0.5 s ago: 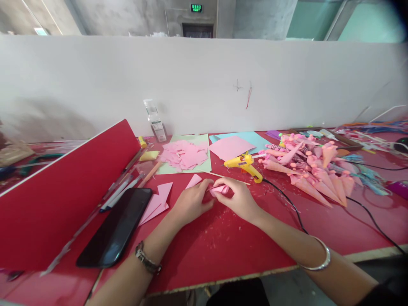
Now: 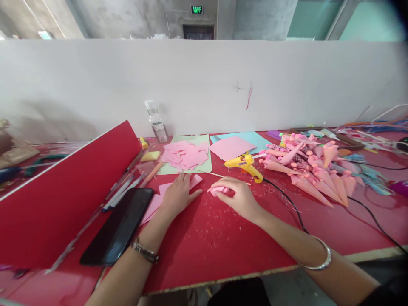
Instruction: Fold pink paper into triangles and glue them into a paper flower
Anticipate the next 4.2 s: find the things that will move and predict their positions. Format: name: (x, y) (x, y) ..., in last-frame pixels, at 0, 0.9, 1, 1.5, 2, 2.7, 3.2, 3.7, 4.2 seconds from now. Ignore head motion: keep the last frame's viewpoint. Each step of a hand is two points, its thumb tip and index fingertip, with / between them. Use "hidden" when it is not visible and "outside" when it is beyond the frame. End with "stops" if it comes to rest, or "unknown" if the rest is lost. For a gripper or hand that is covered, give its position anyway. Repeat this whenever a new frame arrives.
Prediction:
folded pink paper bundle: (219, 190) (225, 182) (225, 182) (223, 184) stops
pink paper cone: (194, 181) (206, 186) (206, 186) (211, 190) stops
left hand: (200, 189)/(193, 177) (206, 191)/(207, 189) (208, 191)/(208, 190) (217, 196)/(215, 193) (218, 198)/(211, 196) (217, 197)/(214, 193) (215, 195)/(212, 186) (213, 194)/(210, 186) (213, 193)/(214, 191)
right hand: (216, 191)/(211, 189) (225, 183)/(220, 179) (225, 184)/(221, 180) (222, 186)/(219, 182) (220, 188)/(216, 185) (220, 187)/(217, 186) (222, 186)/(220, 184) (222, 187)/(220, 186) (221, 191)/(217, 181)

